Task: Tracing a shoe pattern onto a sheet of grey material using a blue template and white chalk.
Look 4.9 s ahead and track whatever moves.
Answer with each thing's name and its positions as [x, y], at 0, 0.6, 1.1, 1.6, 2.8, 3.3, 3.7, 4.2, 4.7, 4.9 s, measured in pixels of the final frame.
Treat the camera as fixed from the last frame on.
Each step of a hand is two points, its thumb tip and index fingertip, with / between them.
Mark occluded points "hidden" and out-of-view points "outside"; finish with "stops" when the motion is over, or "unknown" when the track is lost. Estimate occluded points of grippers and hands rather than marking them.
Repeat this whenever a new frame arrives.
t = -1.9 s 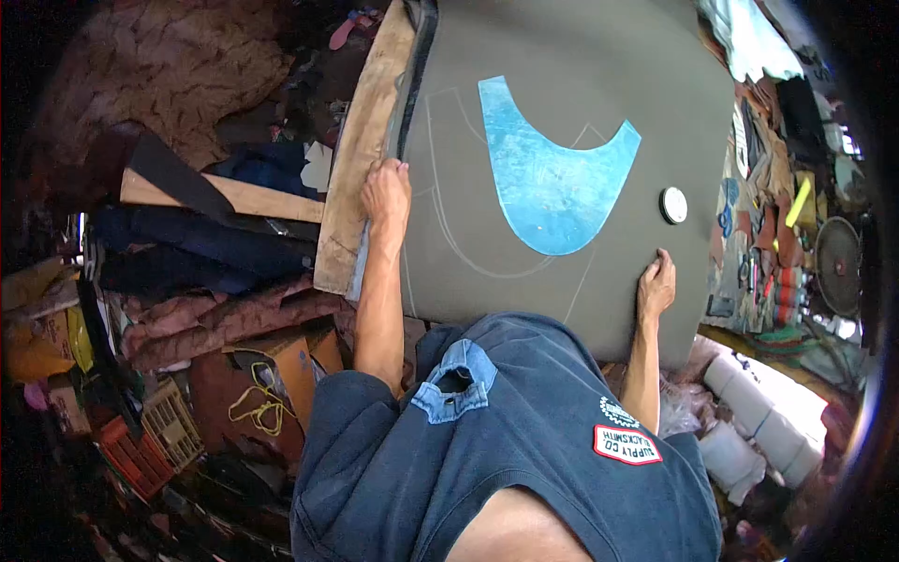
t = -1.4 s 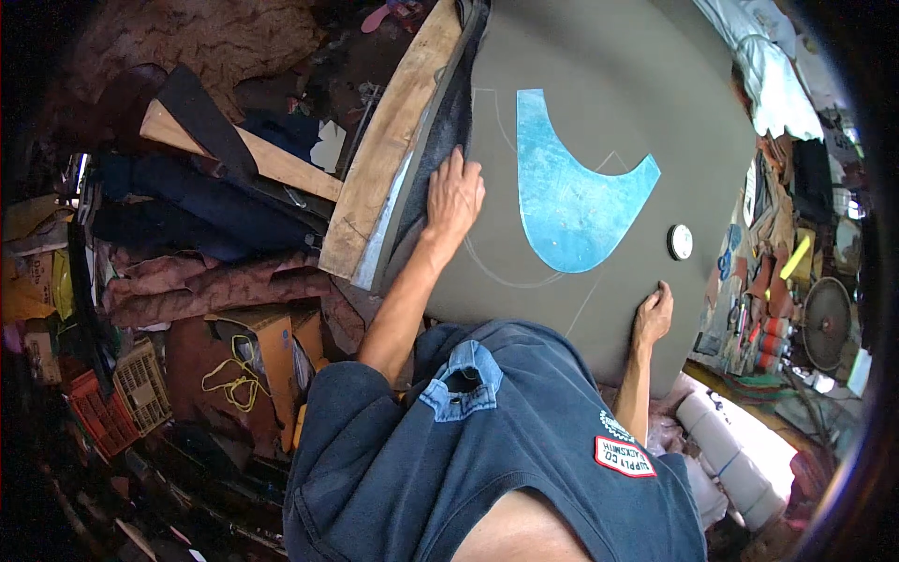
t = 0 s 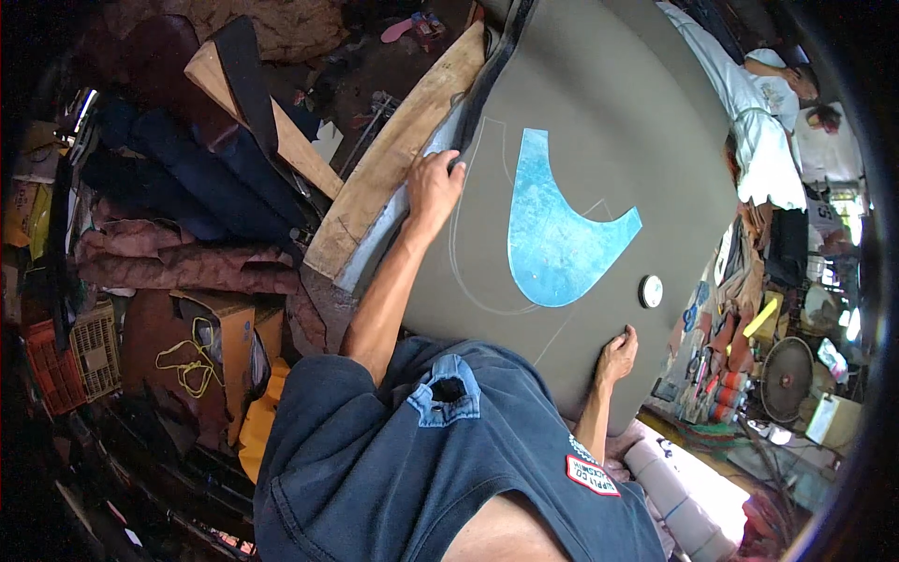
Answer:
large grey sheet of material: [583, 192] [566, 202] [566, 190] [559, 183] [564, 224] [563, 208] [547, 201] [544, 182] [534, 170] [526, 162]
white chalk stick: hidden hidden hidden hidden [602, 312] [598, 318] [588, 319] [587, 320] [587, 318] [618, 323]
left hand: [461, 168]/[450, 150] [418, 189]/[400, 175] [390, 217]/[372, 212] [373, 228]/[364, 210] [388, 230]/[379, 213] [393, 226]/[377, 209] [378, 224]/[357, 206] [372, 221]/[352, 204] [363, 214]/[343, 197] [351, 213]/[335, 196]
right hand: [624, 335]/[630, 326] [612, 334]/[622, 324] [607, 331]/[616, 325] [603, 330]/[612, 323] [600, 318]/[607, 305] [597, 319]/[603, 309] [587, 320]/[590, 315] [588, 321]/[587, 320] [590, 320]/[587, 322] [624, 325]/[615, 327]

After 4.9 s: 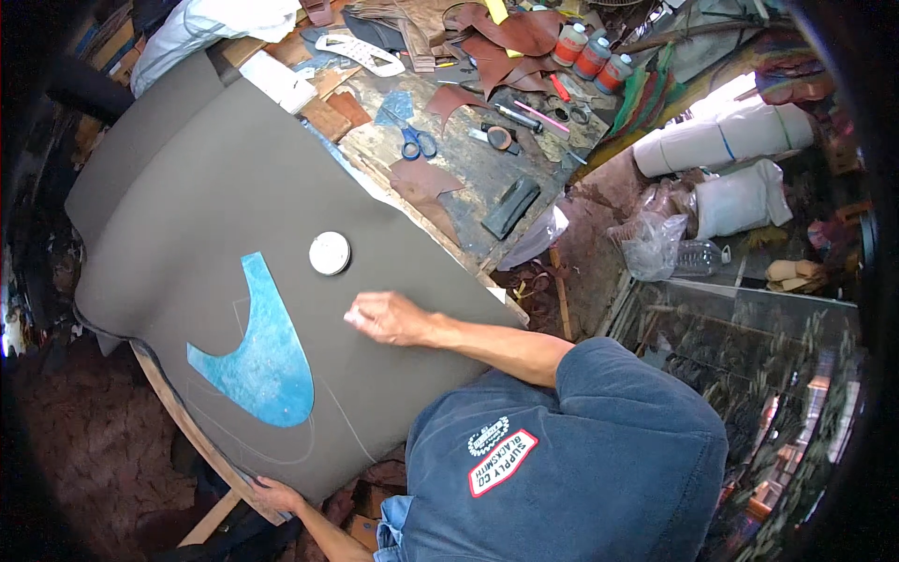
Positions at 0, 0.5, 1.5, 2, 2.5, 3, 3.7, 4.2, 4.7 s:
large grey sheet of material: [246, 295] [251, 302] [267, 313] [267, 313] [267, 313] [267, 313] [244, 321] [240, 314] [236, 329]
white chalk stick: [354, 318] [364, 319] [384, 323] [415, 317] [382, 343] [380, 311] [389, 296] [396, 291] [395, 298]
small reddish-brown pattern piece: [452, 101] [453, 97] [353, 354] [375, 356] [365, 364] [375, 346] [391, 331] [399, 328] [386, 328]
left hand: [256, 474]/[247, 476] [257, 476]/[247, 478] [379, 383]/[344, 383] [384, 383]/[364, 375] [388, 375]/[371, 373] [279, 460]/[264, 470] [275, 453]/[261, 446] [287, 447]/[269, 436] [283, 444]/[264, 434]
right hand: [355, 314]/[364, 314] [438, 115]/[451, 104] [383, 329]/[375, 315] [398, 320]/[399, 316] [374, 345]/[363, 341] [377, 317]/[374, 313] [378, 298]/[378, 289] [381, 290]/[384, 283] [376, 302]/[377, 287]

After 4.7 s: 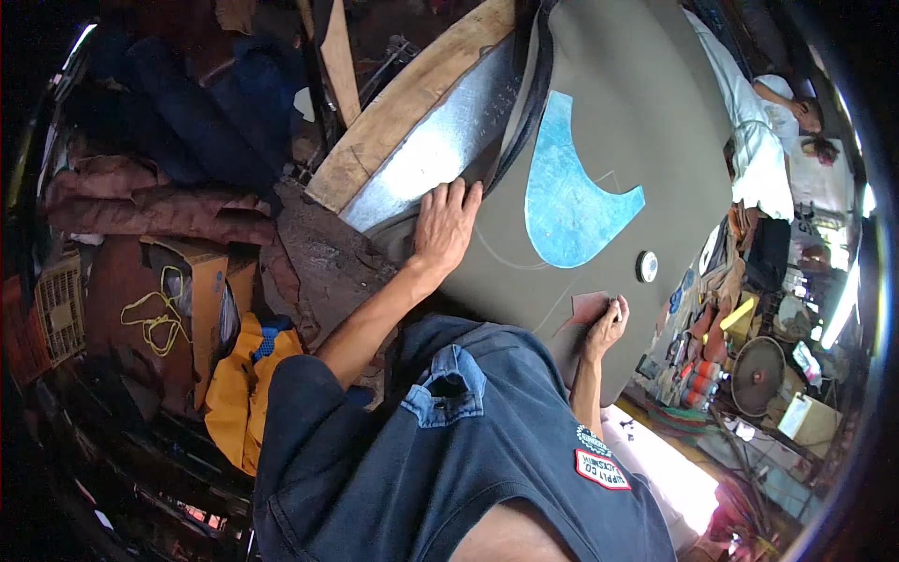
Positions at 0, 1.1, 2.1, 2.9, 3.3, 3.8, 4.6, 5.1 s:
large grey sheet of material: [607, 180] [596, 188] [600, 219] stops
white chalk stick: [618, 315] [548, 298] [538, 295] [534, 284] [539, 282] [558, 287] [546, 293] [544, 299]
small reddish-brown pattern piece: [589, 308] [510, 307] stops
left hand: [462, 209]/[474, 184] [494, 229]/[495, 186] [503, 272]/[486, 206] stops
right hand: [617, 303]/[616, 295] [542, 292]/[543, 279] [528, 290]/[530, 283] [528, 282]/[527, 277] [531, 280]/[530, 274] [551, 291]/[555, 277] [541, 296]/[543, 279] [538, 295]/[539, 287]

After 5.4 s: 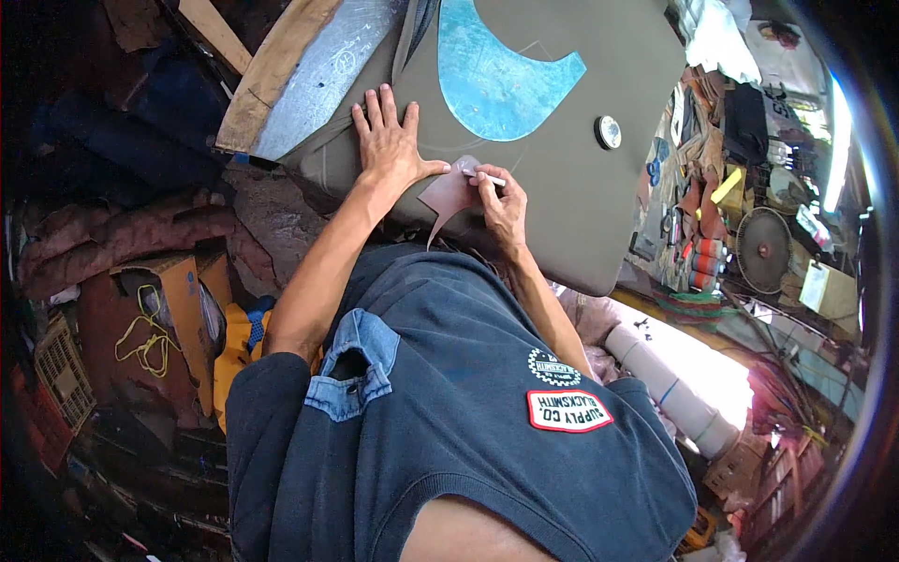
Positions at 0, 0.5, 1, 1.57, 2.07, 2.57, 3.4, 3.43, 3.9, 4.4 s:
white chalk stick: [490, 178] [500, 168] [520, 169] stops
right hand: [479, 177]/[477, 171] [495, 168]/[489, 161] [510, 170]/[512, 154] stops

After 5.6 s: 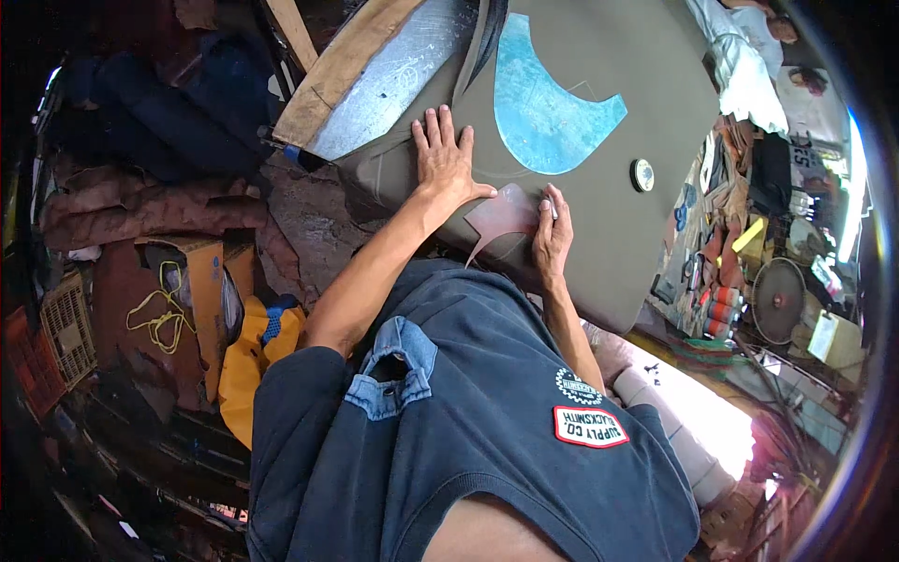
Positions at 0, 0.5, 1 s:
white chalk stick: hidden [543, 203] [516, 204]

